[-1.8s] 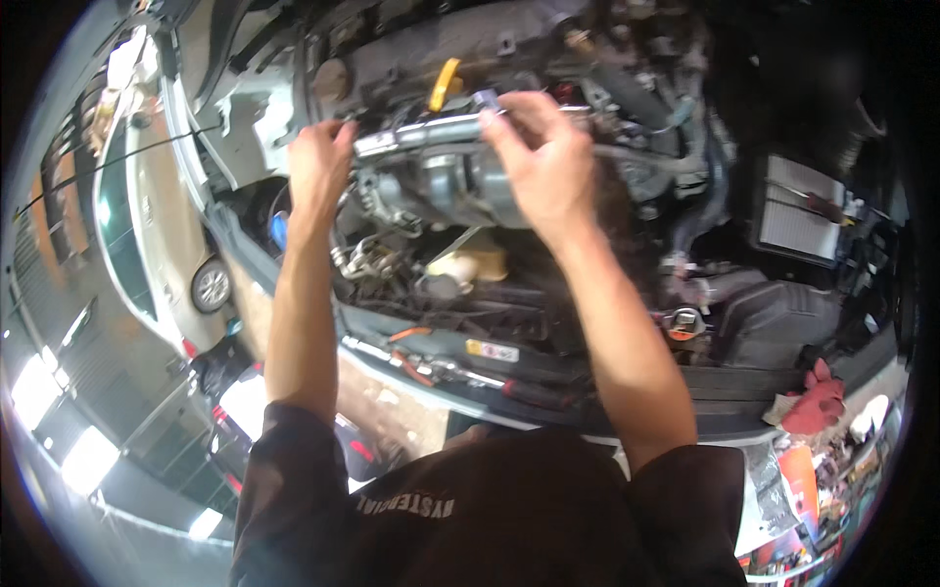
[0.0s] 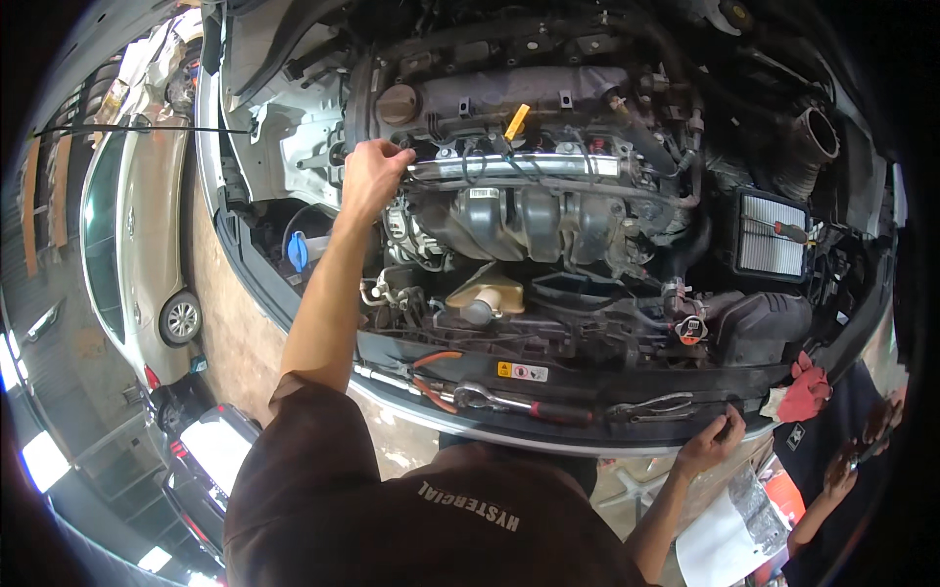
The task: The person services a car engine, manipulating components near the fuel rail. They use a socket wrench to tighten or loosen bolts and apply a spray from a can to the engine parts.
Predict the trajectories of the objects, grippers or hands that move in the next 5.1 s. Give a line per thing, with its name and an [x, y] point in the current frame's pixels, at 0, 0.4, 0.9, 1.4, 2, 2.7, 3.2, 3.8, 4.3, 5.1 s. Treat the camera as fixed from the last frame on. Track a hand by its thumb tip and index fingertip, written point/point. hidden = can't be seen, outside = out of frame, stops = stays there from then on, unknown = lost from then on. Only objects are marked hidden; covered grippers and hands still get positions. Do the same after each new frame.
left hand: [411, 150]/[400, 155] [416, 144]/[399, 149] [407, 153]/[394, 159] [410, 147]/[396, 154] [420, 147]/[400, 153] [459, 127]/[432, 123] [466, 133]/[456, 134] [474, 127]/[460, 125] [471, 127]/[459, 132] [463, 126]/[454, 129]

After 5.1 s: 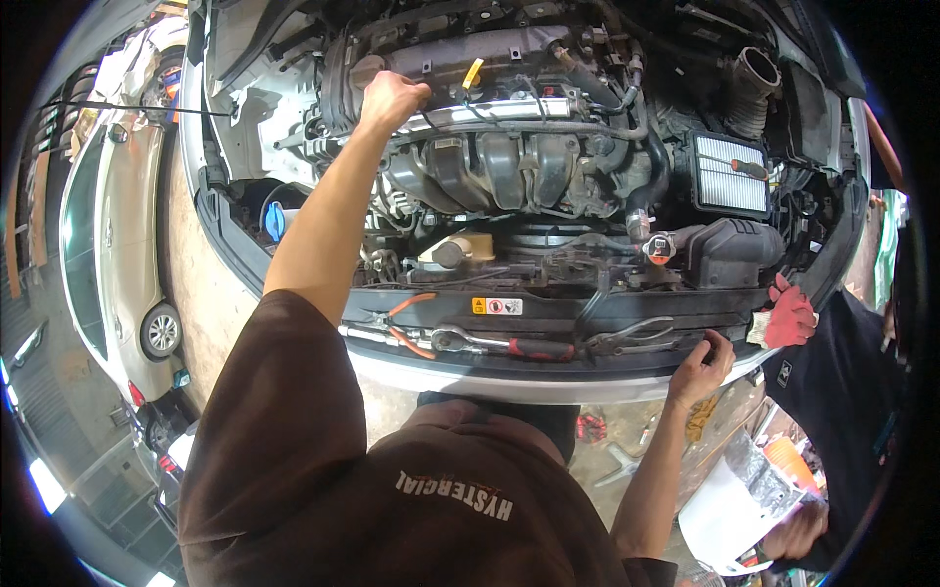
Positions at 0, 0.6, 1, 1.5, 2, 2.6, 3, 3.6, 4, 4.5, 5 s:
left hand: [426, 91]/[419, 97] [426, 92]/[419, 93] [438, 92]/[430, 89] [436, 94]/[428, 92] [462, 87]/[438, 96] [486, 88]/[477, 82] [479, 91]/[469, 89] [480, 91]/[471, 87] [476, 94]/[467, 88] [472, 99]/[461, 96] [431, 101]/[422, 87]
right hand: [707, 341]/[709, 332] [707, 343]/[709, 335] [708, 342]/[709, 335] [708, 344]/[710, 335] [704, 342]/[707, 333] [702, 345]/[704, 336] [698, 346]/[698, 336] [692, 346]/[693, 336] [688, 347]/[689, 338] [687, 348]/[687, 338] [675, 342]/[683, 335]

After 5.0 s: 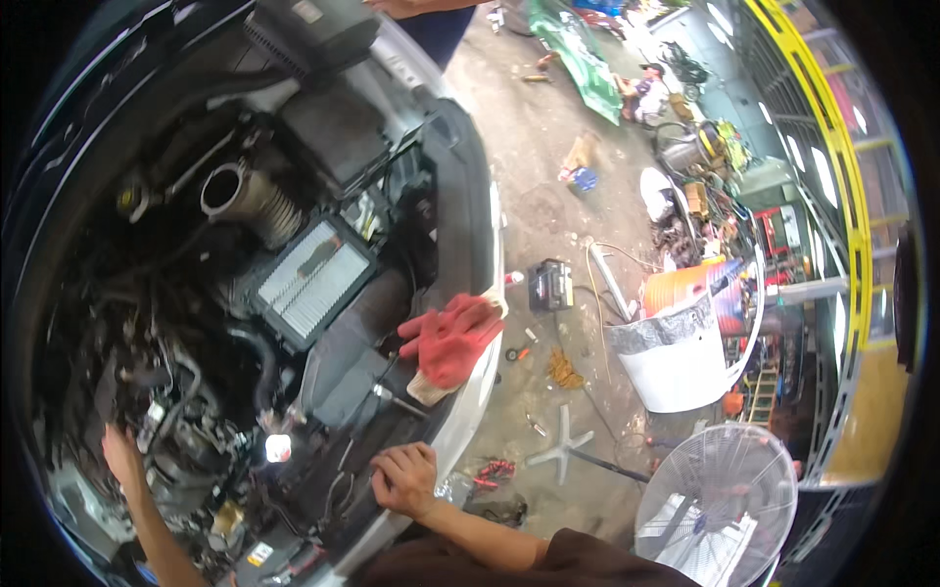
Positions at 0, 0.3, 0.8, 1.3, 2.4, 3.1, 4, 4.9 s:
left hand: [126, 426]/[115, 420] [132, 422]/[129, 422] [145, 427]/[141, 425] [135, 399]/[131, 403] [143, 389]/[139, 379] [149, 387]/[147, 378] [147, 382]/[144, 378] [168, 473]/[144, 454]
right hand: [380, 469]/[379, 462] [385, 470]/[383, 464] [396, 457]/[388, 453] [395, 460]/[388, 457] [395, 463]/[387, 458] [394, 460]/[386, 457] [400, 456]/[391, 454] [403, 443]/[399, 440]

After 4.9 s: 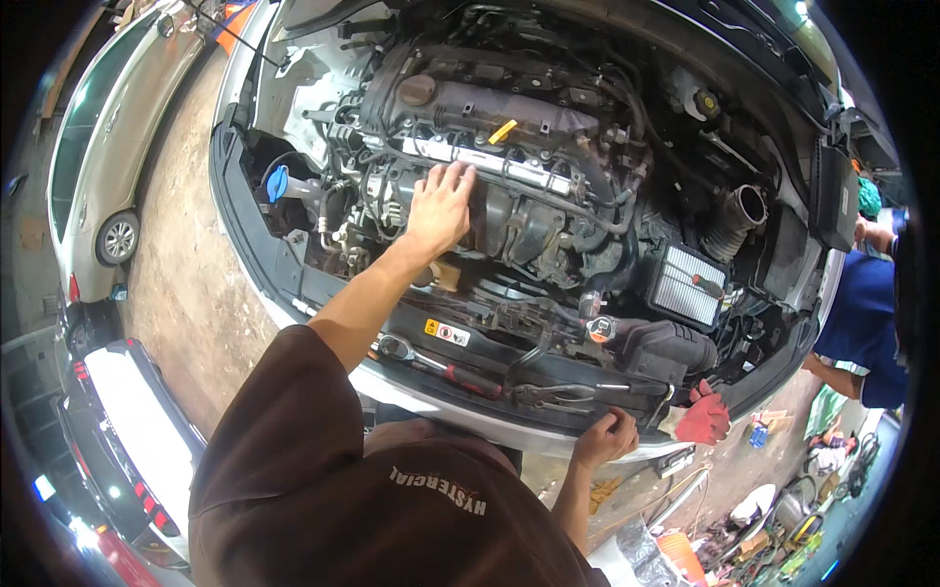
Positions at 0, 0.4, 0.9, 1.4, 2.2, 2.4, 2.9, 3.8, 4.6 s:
left hand: [462, 203]/[468, 169] [424, 186]/[423, 155] [411, 174]/[416, 150] [422, 125]/[410, 125] [469, 137]/[454, 135] [466, 135]/[450, 133] [518, 155]/[502, 151] [563, 157]/[548, 153] [436, 68]/[440, 50]
right hand: [615, 415]/[612, 410] [617, 414]/[614, 410] [619, 412]/[616, 408] [616, 413]/[613, 409] [613, 418]/[610, 414] [615, 415]/[609, 411] [613, 413]/[609, 409] [610, 414]/[608, 410] [577, 146]/[587, 136]

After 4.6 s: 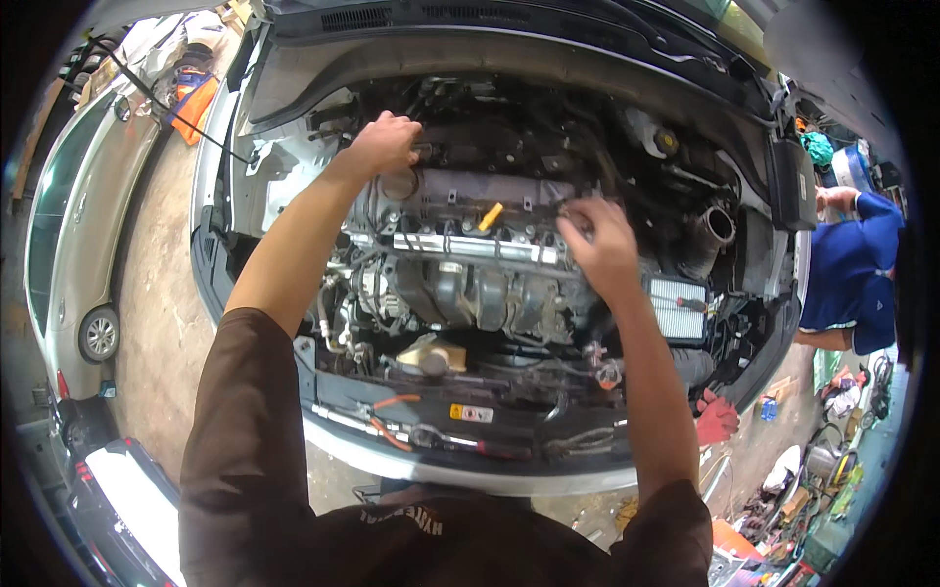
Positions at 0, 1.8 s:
left hand: [412, 153]/[412, 133] [323, 393]/[327, 395]
right hand: [565, 223]/[573, 210] [510, 432]/[519, 435]

